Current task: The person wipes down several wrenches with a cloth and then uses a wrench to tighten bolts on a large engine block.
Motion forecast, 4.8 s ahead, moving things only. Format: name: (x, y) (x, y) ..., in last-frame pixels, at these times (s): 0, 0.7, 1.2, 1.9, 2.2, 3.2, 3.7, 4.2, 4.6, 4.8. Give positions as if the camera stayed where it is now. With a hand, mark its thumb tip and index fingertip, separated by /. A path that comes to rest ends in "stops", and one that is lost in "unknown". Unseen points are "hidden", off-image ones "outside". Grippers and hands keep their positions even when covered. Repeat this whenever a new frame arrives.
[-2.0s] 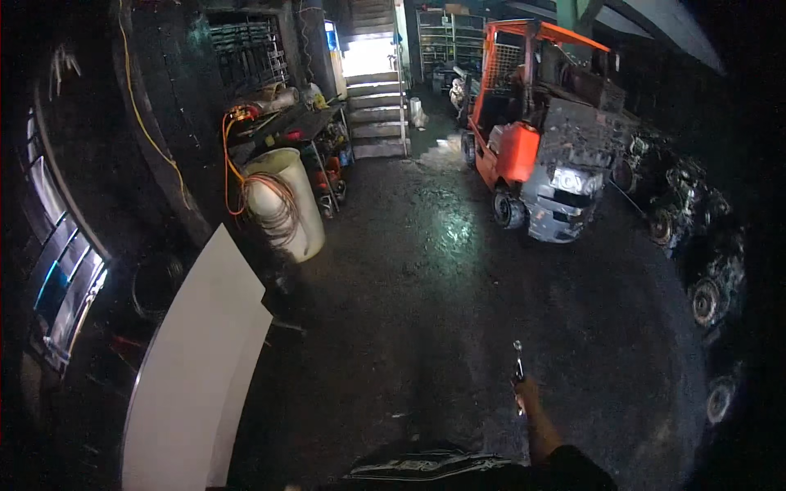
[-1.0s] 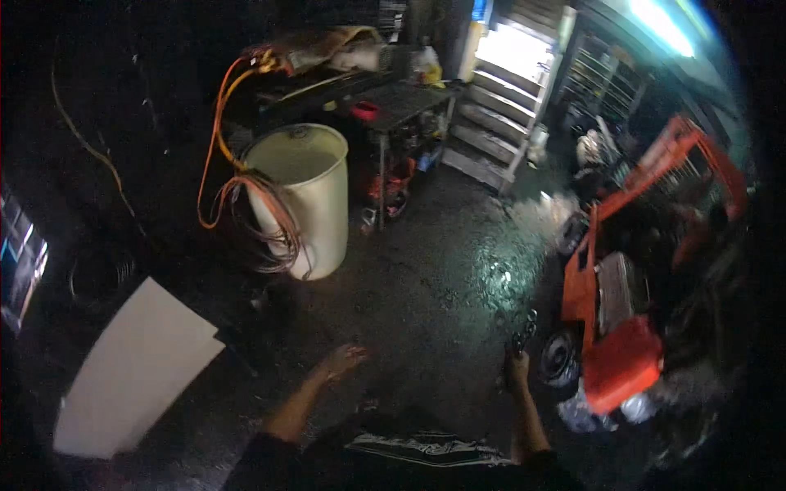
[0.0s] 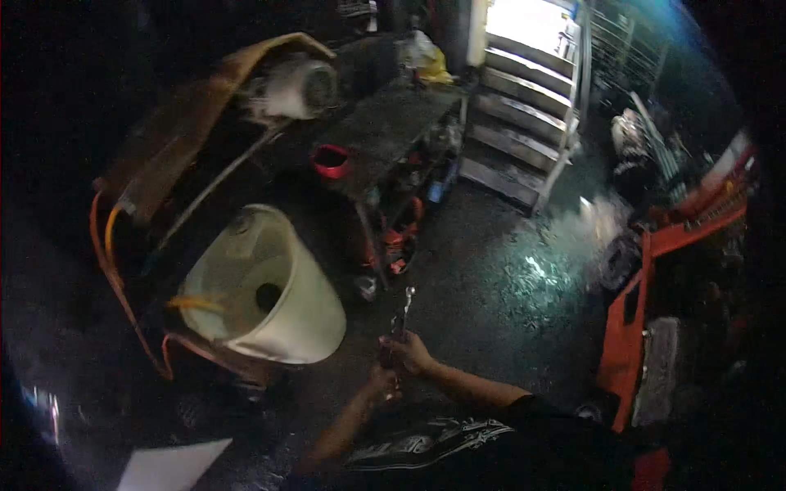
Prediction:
bunch of steel wrenches: (399, 338) (493, 175) (520, 120) (517, 93) (482, 76) (462, 56) (472, 56) (490, 46) (493, 35) (476, 25)
white cloth: hidden hidden hidden hidden hidden hidden (437, 63) (441, 17) (458, 6) (457, 2)
left hand: (409, 362)/(399, 347) (483, 197)/(477, 197) (513, 126)/(514, 133) (453, 76)/(446, 76) (437, 72)/(431, 71) (436, 81)/(433, 82) (438, 64)/(433, 64) (434, 5)/(428, 4) outside outside
right hand: (385, 337)/(384, 337) (488, 162)/(485, 174) (521, 109)/(517, 116) (513, 92)/(514, 95) (482, 76)/(483, 77) (460, 58)/(459, 58) (469, 56)/(468, 59) (488, 46)/(486, 48) (488, 34)/(486, 34) (474, 21)/(472, 23)

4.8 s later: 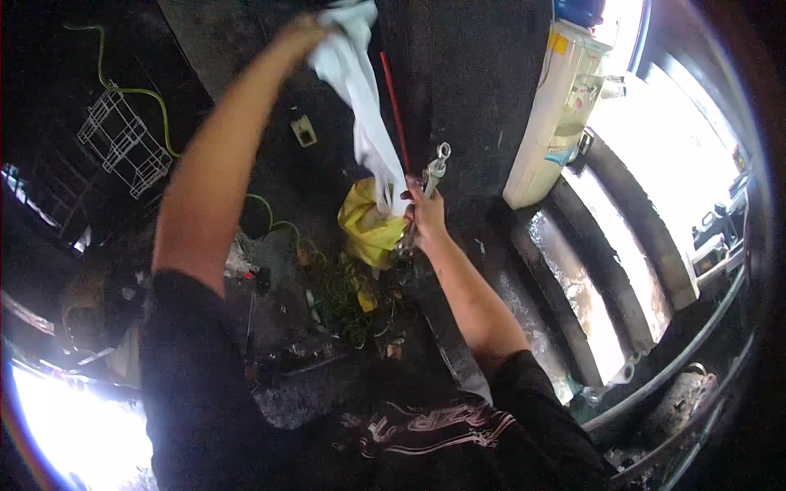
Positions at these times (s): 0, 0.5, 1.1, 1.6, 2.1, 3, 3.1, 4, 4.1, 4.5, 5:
bunch of steel wrenches: (424, 199) (422, 175) (391, 167) (372, 170) (356, 129) hidden hidden hidden hidden hidden (348, 205)
white cloth: (365, 104) (397, 202) (368, 187) (364, 204) (349, 167) (364, 199) (373, 206) (376, 203) (386, 207) (374, 205) (365, 226)
left hand: (353, 46)/(342, 41) (385, 208)/(368, 177) (365, 199)/(362, 195) (366, 215)/(366, 213) (348, 165)/(340, 159) (369, 224)/(358, 218) (368, 235)/(363, 231) (381, 224)/(374, 217) (390, 226)/(389, 219) (381, 228)/(366, 227) (369, 224)/(364, 228)
right hand: (419, 182)/(417, 185) (392, 184)/(383, 187) (369, 184)/(376, 180) (359, 175)/(358, 184) (374, 184)/(366, 188) (372, 178)/(369, 175) (369, 180)/(362, 179) (371, 198)/(371, 194) (376, 203)/(371, 197) (377, 175)/(375, 182) (369, 214)/(364, 211)

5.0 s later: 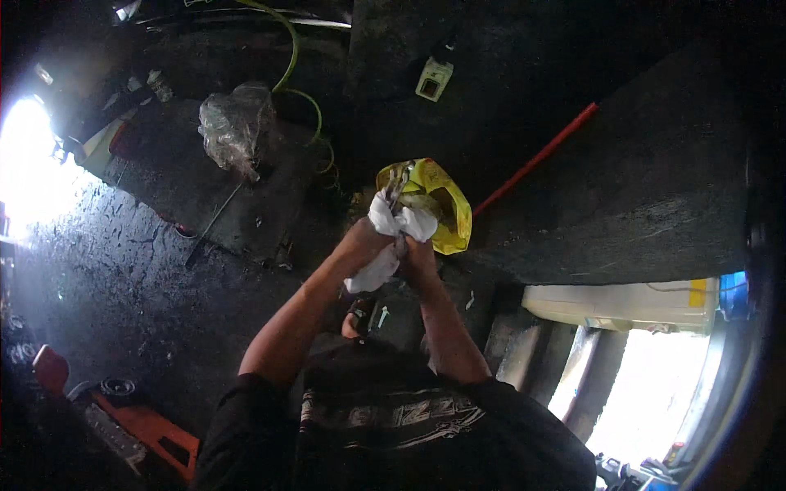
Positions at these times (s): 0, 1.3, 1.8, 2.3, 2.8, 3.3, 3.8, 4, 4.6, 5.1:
bunch of steel wrenches: (395, 194) (474, 182) (454, 179) (454, 176) (462, 180) (416, 170) (404, 168) (415, 162) (401, 140) (406, 171)
white cloth: (393, 236) (451, 197) (429, 203) (429, 202) (436, 201) (424, 225) (442, 235) (438, 236) (439, 256) (436, 234)
left hand: (398, 242)/(390, 234) (412, 220)/(404, 218) (398, 209)/(396, 197) (412, 218)/(396, 190) (432, 230)/(410, 190) (431, 187)/(434, 188) (417, 161)/(426, 175) (410, 147)/(420, 161) (409, 124)/(420, 121) (429, 183)/(430, 181)
right hand: (408, 229)/(407, 215) (428, 196)/(424, 187) (415, 206)/(424, 189) (416, 208)/(417, 198) (425, 201)/(427, 192) (404, 223)/(404, 206) (408, 230)/(415, 205) (409, 231)/(419, 214) (448, 249)/(435, 236) (412, 221)/(416, 206)

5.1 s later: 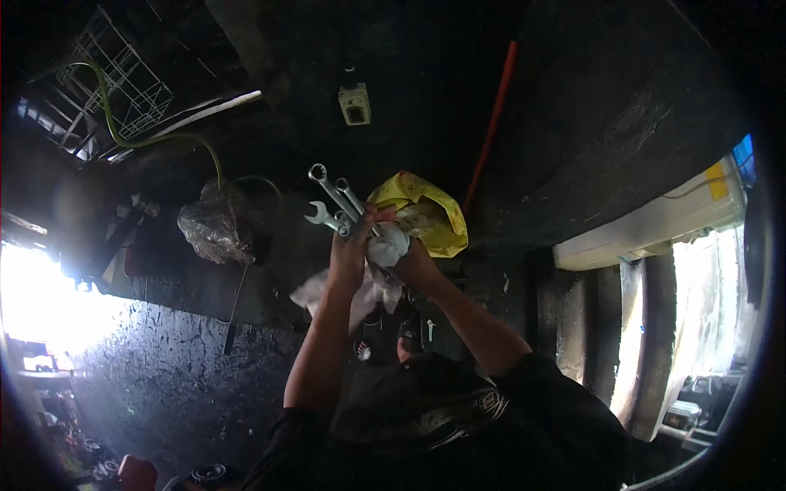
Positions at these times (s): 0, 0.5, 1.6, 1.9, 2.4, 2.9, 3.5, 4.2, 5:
bunch of steel wrenches: (346, 214) (337, 237) (267, 412) (201, 427) (129, 403) (128, 346) (96, 320) (80, 337) (58, 345)
white cloth: (375, 273) (391, 285) (351, 379) hidden hidden hidden hidden hidden hidden
left hand: (371, 214)/(375, 210) (341, 223)/(359, 228) (287, 428)/(270, 422) (227, 459)/(208, 450) (135, 423)/(135, 409) (147, 409)/(153, 412) (126, 394)/(128, 395) (81, 386)/(81, 387) (61, 375)/(61, 375)
right hand: (377, 254)/(376, 236) (407, 261)/(406, 251) (264, 420)/(266, 422) (199, 419)/(205, 430) (131, 416)/(135, 417) (127, 339)/(126, 334) (101, 328)/(101, 324) (80, 340)/(81, 337) (58, 347)/(59, 348)

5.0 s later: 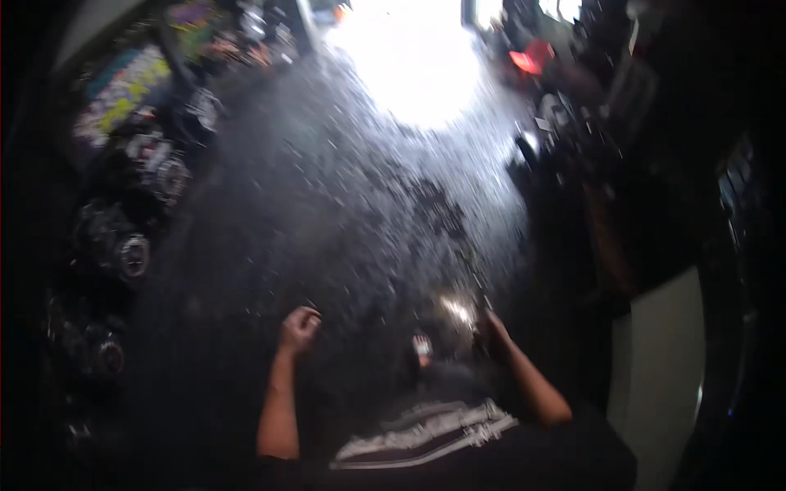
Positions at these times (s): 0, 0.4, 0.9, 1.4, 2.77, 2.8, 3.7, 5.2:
bunch of steel wrenches: (484, 322) (335, 126) (281, 76) (273, 63) hidden hidden (220, 50) (151, 95)
single steel combination wrench: hidden hidden (272, 76) (240, 87) hidden hidden (203, 73) (154, 96)
left hand: (309, 323)/(310, 320) (267, 271)/(269, 273) (275, 77)/(278, 78) (243, 87)/(246, 88) (219, 73)/(219, 74) (222, 74)/(222, 75) (202, 73)/(202, 74) (155, 95)/(155, 96)
right hand: (469, 317)/(464, 321) (329, 123)/(326, 127) (278, 77)/(276, 79) (270, 65)/(271, 66) (263, 58)/(266, 59) (262, 57)/(266, 57) (217, 53)/(218, 55) (151, 96)/(151, 96)

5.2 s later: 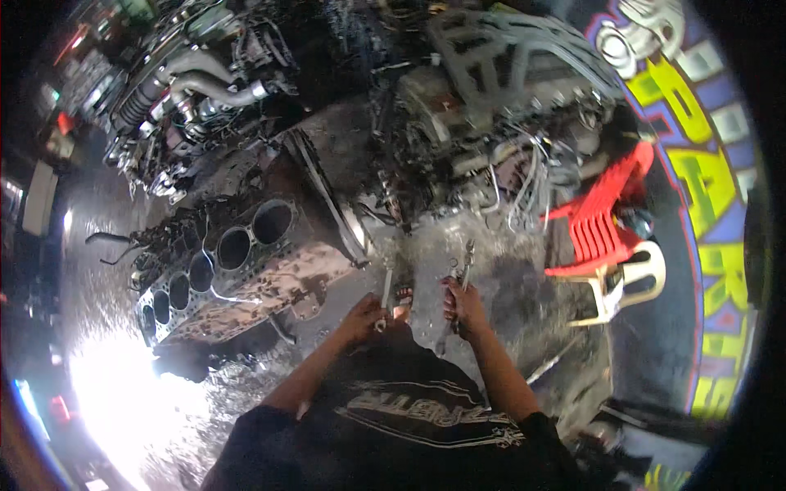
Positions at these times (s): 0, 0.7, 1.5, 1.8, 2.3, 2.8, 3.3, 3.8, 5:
bunch of steel wrenches: (458, 288) (430, 177) (416, 198) (390, 222) (325, 269) (292, 294) (254, 290) (221, 264) (170, 334)
single steel combination wrench: (386, 295) (371, 205) (331, 220) (335, 258) (302, 285) (275, 322) (238, 323) (205, 299) (156, 390)
left hand: (384, 305)/(386, 305) (385, 205)/(391, 211) (353, 222)/(352, 222) (337, 269)/(339, 268) (306, 297)/(302, 297) (283, 334)/(283, 337) (245, 333)/(245, 334) (217, 302)/(219, 302) (159, 399)/(163, 398)
right hand: (448, 282)/(443, 284) (437, 179)/(439, 185) (422, 213)/(418, 207) (396, 230)/(408, 231) (334, 283)/(339, 279) (299, 311)/(314, 306) (257, 304)/(271, 301) (212, 268)/(213, 278) (163, 331)/(172, 337)

